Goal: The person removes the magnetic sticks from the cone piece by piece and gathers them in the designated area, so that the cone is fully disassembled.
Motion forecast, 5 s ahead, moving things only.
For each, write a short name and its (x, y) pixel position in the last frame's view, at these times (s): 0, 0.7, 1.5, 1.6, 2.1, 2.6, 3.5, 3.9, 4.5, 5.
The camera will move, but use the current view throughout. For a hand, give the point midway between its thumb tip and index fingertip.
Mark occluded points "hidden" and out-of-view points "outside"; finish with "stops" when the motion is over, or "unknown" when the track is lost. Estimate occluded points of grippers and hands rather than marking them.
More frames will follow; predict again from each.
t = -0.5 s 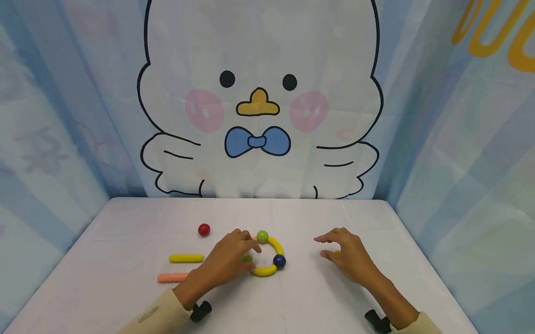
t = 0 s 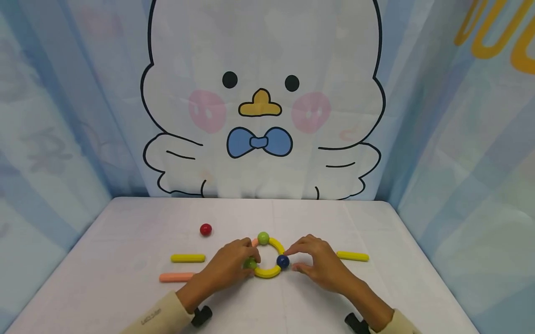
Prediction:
curved yellow magnetic stick: (268, 274) (270, 275) (274, 278) (273, 277) (275, 276) (277, 278) (299, 279) (304, 282) (304, 275) (304, 275)
curved yellow magnetic stick: (278, 246) (278, 246) (278, 246) (278, 246) (280, 243) (280, 243) (279, 244) (279, 244) (283, 245) (289, 248)
dark blue magnetic ball: (283, 262) hidden hidden hidden (289, 260) (289, 258) (294, 254) stops
green magnetic ball: (250, 263) (253, 266) (254, 264) (254, 265) (254, 265) (253, 265) (239, 256) stops
left hand: (258, 269) (262, 270) (262, 268) (262, 268) (262, 269) (262, 269) (247, 258) (245, 257) (272, 255) (298, 254)
right hand: (289, 260) (272, 275) (276, 276) (276, 275) (280, 260) (280, 260) (288, 257) (289, 257) (297, 254) (302, 264)

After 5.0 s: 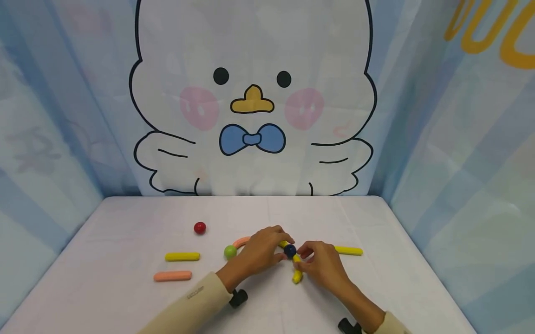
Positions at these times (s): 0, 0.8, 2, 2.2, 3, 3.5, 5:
curved yellow magnetic stick: (298, 270) (300, 271) (343, 272) (349, 273) (354, 275) stops
curved yellow magnetic stick: (283, 244) (283, 244) hidden hidden (281, 254) (277, 250) (279, 257)
curved pink magnetic stick: (242, 241) (241, 240) (244, 231) (244, 230) (257, 223) (262, 220) (274, 224)
dark blue magnetic ball: (290, 250) (287, 251) (281, 257) (281, 257) (275, 260) (270, 261) (265, 266)
green magnetic ball: hidden hidden (258, 233) (258, 233) (266, 233) (268, 232) (274, 239)
green magnetic ball: (230, 251) (228, 250) (229, 235) (229, 234) (242, 221) (249, 215) (263, 216)
left hand: (292, 250) (292, 250) (289, 257) (289, 257) (287, 259) (281, 256) (273, 268)
right hand: (297, 259) (296, 263) (339, 262) (345, 264) (346, 259) (325, 252) (275, 241)

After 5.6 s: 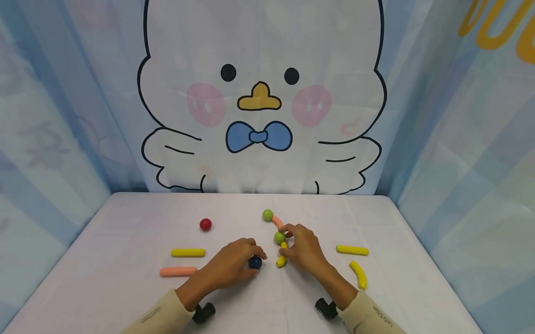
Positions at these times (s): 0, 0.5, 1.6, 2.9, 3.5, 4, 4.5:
curved pink magnetic stick: (278, 223) (277, 223) (275, 224) (263, 228) (266, 229) hidden hidden
dark blue magnetic ball: (255, 263) (236, 248) (194, 228) hidden (185, 228) stops
green magnetic ball: (279, 238) (279, 239) (278, 240) (271, 243) (270, 244) (268, 246) (266, 248)
green magnetic ball: (267, 215) (267, 216) (264, 217) (249, 225) stops
left hand: (264, 265) (243, 252) (201, 229) (225, 228) (271, 244) stops
right hand: (281, 240) (280, 241) (279, 241) (277, 244) (278, 252) stops

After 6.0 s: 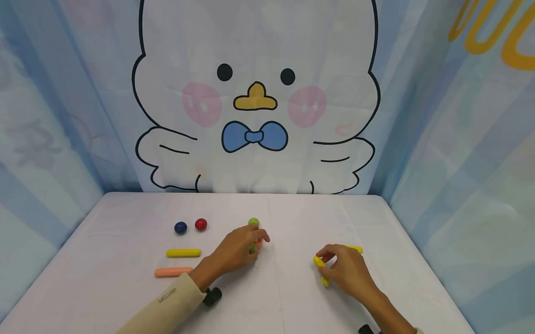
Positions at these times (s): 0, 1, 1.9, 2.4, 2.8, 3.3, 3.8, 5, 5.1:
curved pink magnetic stick: (259, 240) (261, 239) (267, 247) (270, 249) (269, 252) stops
green magnetic ball: (252, 249) (250, 247) (254, 255) (256, 260) (252, 263) (237, 254) (212, 239) (184, 212) (184, 213)
green magnetic ball: (253, 223) (257, 224) (265, 231) (264, 236) (264, 236) (262, 237) stops
left hand: (265, 246) (260, 249) (263, 257) (266, 261) (259, 264) (244, 255) (218, 240) (189, 211) (189, 213)
right hand: (319, 262) (314, 255) (270, 236) (269, 238) (267, 240) (265, 240) (265, 240) stops

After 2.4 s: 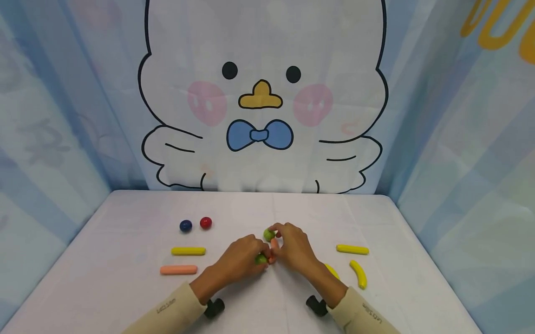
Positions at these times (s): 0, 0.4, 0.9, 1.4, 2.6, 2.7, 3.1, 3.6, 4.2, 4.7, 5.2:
curved pink magnetic stick: (274, 249) (274, 251) (274, 252) (274, 254) (274, 254) (274, 254) (274, 255) (273, 255) (272, 256) (274, 260) (294, 263)
green magnetic ball: (261, 259) (257, 262) (242, 253) (217, 238) (189, 210) stops
green magnetic ball: (269, 235) (268, 236) (267, 236) (265, 238) (266, 239) (265, 239) (265, 239) (261, 241) stops
left hand: (271, 260) (264, 263) (249, 254) (223, 239) (194, 210) (194, 211) (194, 208) (225, 216) (266, 242) stops
right hand: (273, 237) (272, 239) (270, 239) (270, 240) (270, 243) (270, 243) (269, 243) (268, 242) (270, 250) (272, 256) (289, 257)

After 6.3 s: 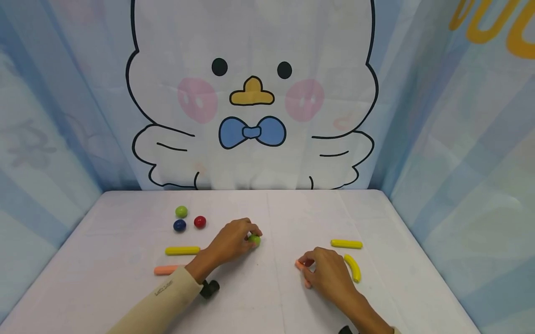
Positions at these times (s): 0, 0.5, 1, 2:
green magnetic ball: (254, 240) (248, 238) (226, 219) (200, 208)
left hand: (260, 240) (254, 239) (230, 220) (205, 206)

